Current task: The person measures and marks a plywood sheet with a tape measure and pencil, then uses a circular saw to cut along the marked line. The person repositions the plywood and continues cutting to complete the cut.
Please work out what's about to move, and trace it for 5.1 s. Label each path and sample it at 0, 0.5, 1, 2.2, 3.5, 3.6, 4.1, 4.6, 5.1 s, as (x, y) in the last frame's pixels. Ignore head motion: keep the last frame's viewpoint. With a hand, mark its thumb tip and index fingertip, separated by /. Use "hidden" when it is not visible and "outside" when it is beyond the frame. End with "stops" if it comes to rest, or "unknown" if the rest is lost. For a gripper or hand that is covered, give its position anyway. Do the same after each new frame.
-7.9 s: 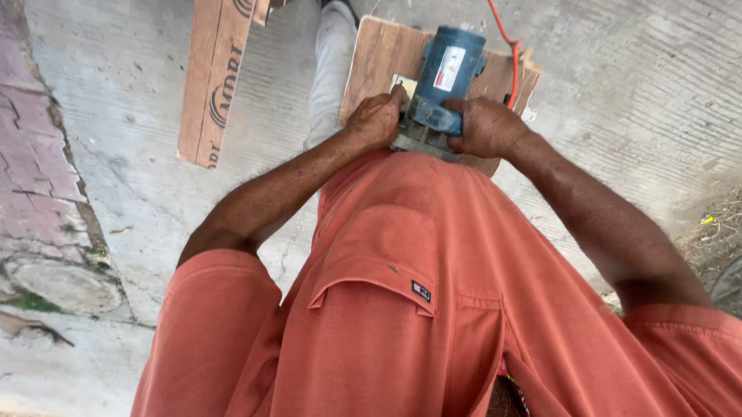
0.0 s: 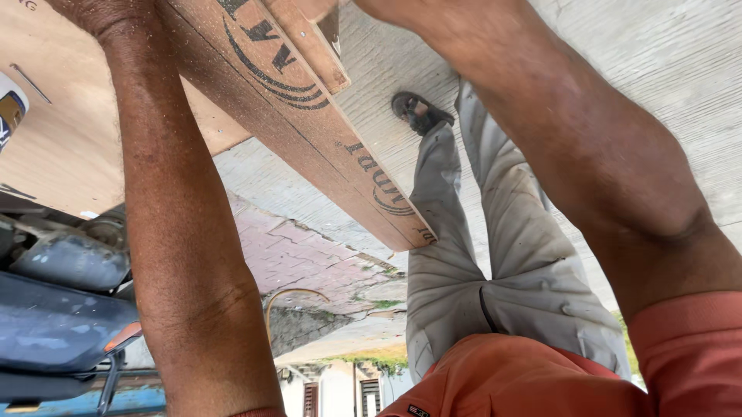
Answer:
blue circular saw with plywood base: hidden (517, 71) (520, 65) (537, 61) (518, 46) (520, 43) (517, 28) outside outside
long plywood strip printed MDRL: hidden hidden (210, 79) (250, 95) (301, 129) (301, 128) (306, 132) outside outside

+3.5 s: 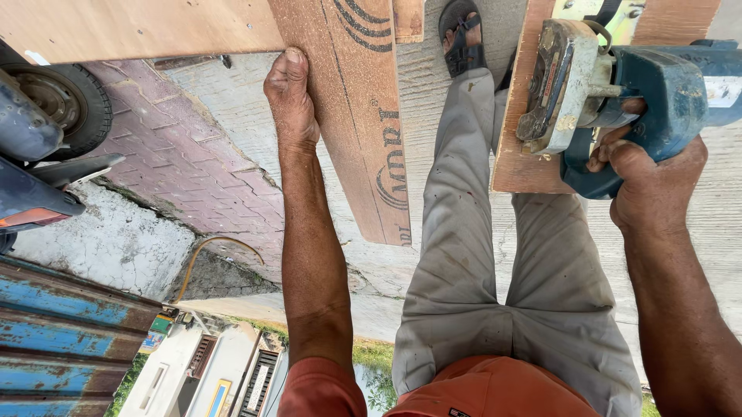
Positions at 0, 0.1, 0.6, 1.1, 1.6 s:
blue circular saw with plywood base: (626, 98) (630, 96) (640, 79) outside hidden
long plywood strip printed MDRL: (345, 81) (346, 80) (349, 87) outside outside
left hand: (294, 55)/(310, 50) (294, 54)/(311, 50) (299, 57)/(314, 68) (320, 26)/(320, 31) (308, 23)/(294, 41)
right hand: (615, 155)/(625, 119) (619, 151)/(628, 117) (627, 138)/(636, 100) outside unknown

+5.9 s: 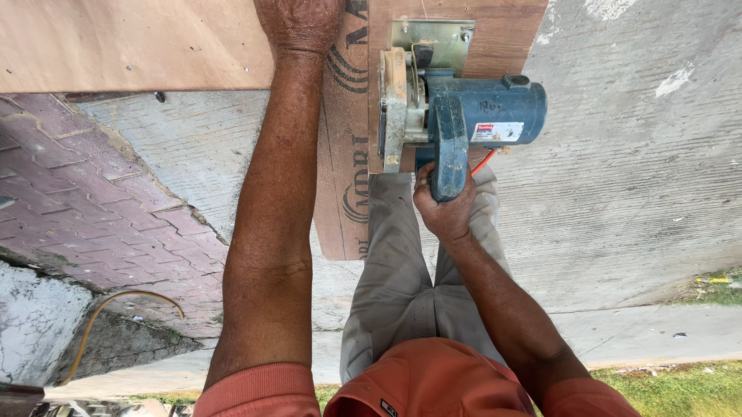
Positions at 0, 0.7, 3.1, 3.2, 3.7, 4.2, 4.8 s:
blue circular saw with plywood base: (450, 110) (481, 4) hidden hidden hidden outside (698, 55)
long plywood strip printed MDRL: hidden (351, 48) (339, 83) (339, 83) (336, 82) (319, 17) outside
right hand: (424, 182)/(432, 168) (449, 90)/(460, 67) unknown

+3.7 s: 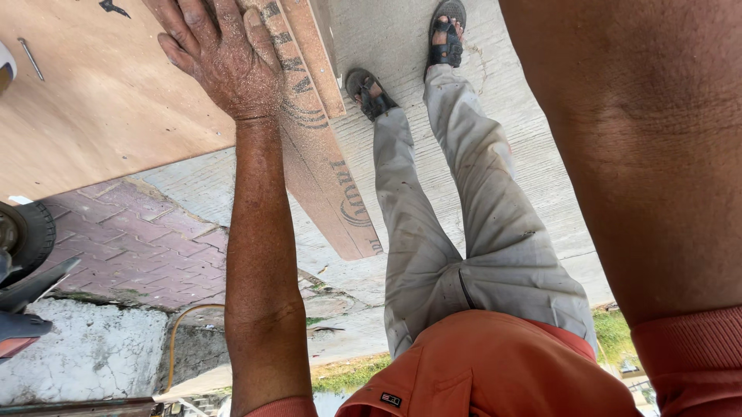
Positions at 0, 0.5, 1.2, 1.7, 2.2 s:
blue circular saw with plywood base: hidden outside (652, 8) (636, 7) outside
long plywood strip printed MDRL: (306, 110) (271, 62) outside outside outside
left hand: (251, 15)/outside (244, 7)/outside outside unknown

